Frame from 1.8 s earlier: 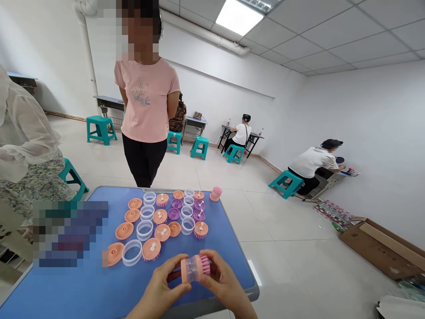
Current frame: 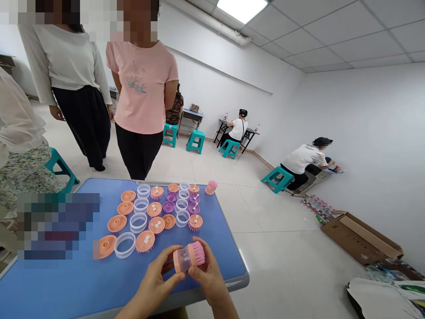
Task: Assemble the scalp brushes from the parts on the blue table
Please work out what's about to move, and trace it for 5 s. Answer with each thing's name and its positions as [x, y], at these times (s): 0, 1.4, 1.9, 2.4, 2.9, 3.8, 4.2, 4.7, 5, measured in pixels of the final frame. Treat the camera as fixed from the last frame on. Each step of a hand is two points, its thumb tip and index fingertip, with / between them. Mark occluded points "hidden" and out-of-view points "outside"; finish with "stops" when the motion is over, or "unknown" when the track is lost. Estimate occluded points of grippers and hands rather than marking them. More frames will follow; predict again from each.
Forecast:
assembled pink and peach scalp brush: [189, 257] [215, 196] stops
peach brush head with pink bristles: [195, 222] [196, 223] [198, 222] [202, 222] [200, 227] [200, 237] [199, 242] stops
clear plastic ring: [183, 218] [183, 218] [183, 218] [186, 218] [185, 231] [184, 240] [187, 243] [185, 244] [184, 245]
left hand: [184, 272]/[184, 247] [175, 259]/[180, 248] [180, 238]/[179, 222] [186, 222]/[182, 206] [186, 237]/[183, 219] [191, 248]/[186, 232] [193, 254]/[191, 235] [194, 248]/[191, 241] [195, 249]/[192, 244]
right hand: [191, 271]/[193, 240] [197, 230]/[202, 217] [195, 228]/[198, 220] [199, 228]/[202, 220] [199, 235]/[198, 221] [200, 247]/[196, 230] [198, 253]/[194, 234] [198, 256]/[195, 239] [197, 256]/[193, 239]

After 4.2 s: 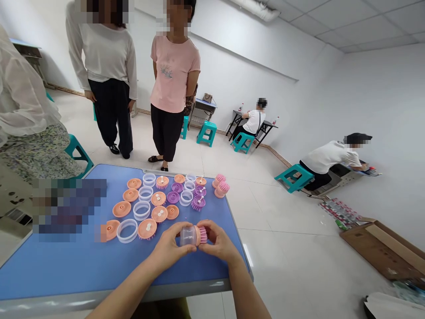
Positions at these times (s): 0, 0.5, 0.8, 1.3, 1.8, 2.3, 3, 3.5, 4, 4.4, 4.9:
peach brush head with pink bristles: [201, 236] [199, 237] [199, 238] [199, 235] [200, 238] [199, 236] [210, 225] [206, 230] [206, 233] stops
clear plastic ring: [188, 236] [185, 236] [185, 237] [188, 238] [190, 241] [188, 240] [198, 223] [196, 230] [197, 234] stops
peach round cap: [172, 212] [172, 212] [172, 212] [172, 212] [172, 212] [172, 212] [172, 212] [184, 235] [189, 236] [188, 239] [188, 241]
left hand: [193, 247]/[193, 227] [195, 241]/[192, 233] [196, 242]/[194, 236] [192, 247]/[194, 228] [193, 250]/[196, 231] [193, 249]/[194, 229] [178, 228]/[180, 224] [183, 247]/[186, 239] [186, 244]/[189, 230] [191, 249]/[189, 231] [191, 252]/[192, 233]
right hand: [199, 246]/[196, 227] [198, 249]/[196, 232] [197, 250]/[194, 232] [197, 243]/[194, 227] [199, 232]/[194, 237] [200, 238]/[193, 227] [208, 225]/[207, 217] [203, 234]/[201, 222] [202, 240]/[201, 227] stops

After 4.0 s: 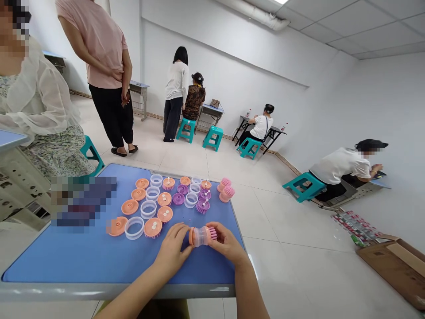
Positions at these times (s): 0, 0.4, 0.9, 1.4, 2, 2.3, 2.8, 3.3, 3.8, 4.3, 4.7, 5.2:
peach brush head with pink bristles: [211, 235] [212, 234] [211, 237] [210, 234] [209, 236] [207, 231] [206, 233] [207, 236] [206, 231] [207, 226] [233, 205] [232, 203]
clear plastic ring: [201, 236] [202, 238] [202, 238] [200, 236] [198, 235] [197, 234] [197, 235] [198, 239] [197, 235] [199, 230] [228, 208] [227, 207]
peach round cap: [193, 237] [193, 240] [193, 241] [193, 237] [191, 235] [191, 236] [190, 237] [191, 241] [191, 239] [194, 234] [225, 210] [224, 208]
left hand: [190, 245]/[193, 231] [194, 250]/[193, 232] [195, 252]/[196, 234] [194, 247]/[195, 230] [196, 242]/[195, 228] [193, 243]/[193, 227] [192, 245]/[193, 229] [190, 249]/[195, 232] [193, 247]/[192, 231] [193, 247]/[190, 223] [187, 243]/[191, 224] [186, 243]/[191, 228]
right hand: [206, 241]/[205, 229] [209, 241]/[207, 227] [207, 243]/[205, 229] [205, 246]/[205, 228] [205, 248]/[204, 227] [204, 240]/[202, 221] [205, 246]/[202, 225] [203, 244]/[202, 234] [205, 245]/[201, 219] [203, 235]/[205, 217] [226, 205]/[237, 196] [226, 206]/[240, 196]

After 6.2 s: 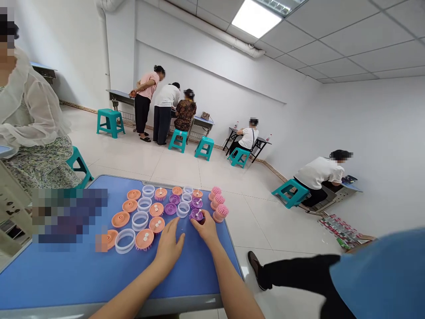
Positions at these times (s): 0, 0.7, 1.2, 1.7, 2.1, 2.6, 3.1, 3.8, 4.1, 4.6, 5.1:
purple bristle brush head: [197, 215] [199, 215] [199, 231] [195, 239] [193, 239] [193, 240] [191, 237] [190, 239] stops
clear plastic ring: [183, 209] [186, 210] [183, 235] [183, 241] [182, 240] [182, 244] [180, 241] [180, 242] [182, 245] stops
left hand: [180, 233]/[180, 218] [185, 216]/[185, 201] [186, 241]/[184, 227] [187, 246]/[187, 231] [186, 240]/[185, 236] [185, 249]/[187, 232] [186, 245]/[185, 230] [185, 247]/[185, 232] [185, 249]/[188, 234] [184, 251]/[189, 236] [184, 250]/[187, 233]
right hand: [193, 218]/[197, 211] [197, 222]/[201, 211] [198, 242]/[200, 223] [194, 250]/[192, 230] [192, 251]/[190, 232] [193, 234]/[188, 238] [194, 245]/[187, 226] [195, 235]/[187, 226] [194, 232]/[187, 240] [193, 235]/[187, 242] [188, 246]/[184, 234]

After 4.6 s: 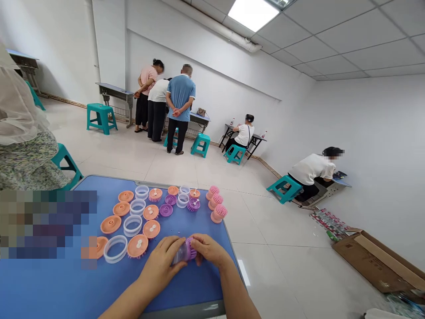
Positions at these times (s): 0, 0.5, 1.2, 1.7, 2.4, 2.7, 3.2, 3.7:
purple bristle brush head: [191, 248] [189, 245] [204, 225] [202, 226] [196, 235] [199, 232] stops
clear plastic ring: [181, 253] [179, 251] [194, 225] [192, 226] [186, 239] [189, 236] stops
purple round cap: [166, 210] [166, 210] [166, 211] [174, 234] [178, 245] [182, 240] stops
left hand: [181, 258]/[187, 241] [181, 256]/[184, 238] [176, 225]/[176, 221] [171, 251]/[178, 248] [175, 252]/[180, 232] [183, 250]/[183, 230] stops
right hand: [190, 241]/[184, 247] [185, 253]/[181, 239] [198, 227]/[200, 219] [196, 230]/[198, 220] [191, 244]/[190, 226] [198, 237]/[194, 223] [199, 243]/[196, 223] [199, 246]/[197, 224]

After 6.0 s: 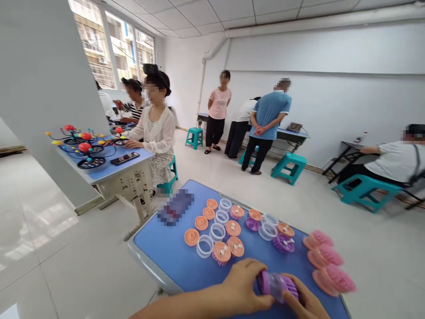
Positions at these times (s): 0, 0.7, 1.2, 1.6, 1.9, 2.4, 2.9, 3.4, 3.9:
purple bristle brush head: [289, 289] [289, 287] [286, 287] [289, 285] [286, 277] [283, 274] [284, 277] [283, 274] [328, 289]
clear plastic ring: [276, 285] [275, 282] [273, 281] [275, 282] [272, 272] [269, 271] [270, 273] [270, 272] [309, 284]
purple round cap: [264, 283] [266, 278] [262, 276] [266, 279] [262, 269] [261, 271] [261, 272] [262, 273] [300, 283]
left hand: [273, 302]/[269, 269] [269, 293]/[271, 267] [269, 293]/[269, 267] [264, 285]/[273, 271] [266, 282]/[265, 258] [263, 282]/[264, 260] [264, 286]/[266, 262] [265, 282]/[265, 263] [269, 287]/[268, 261]

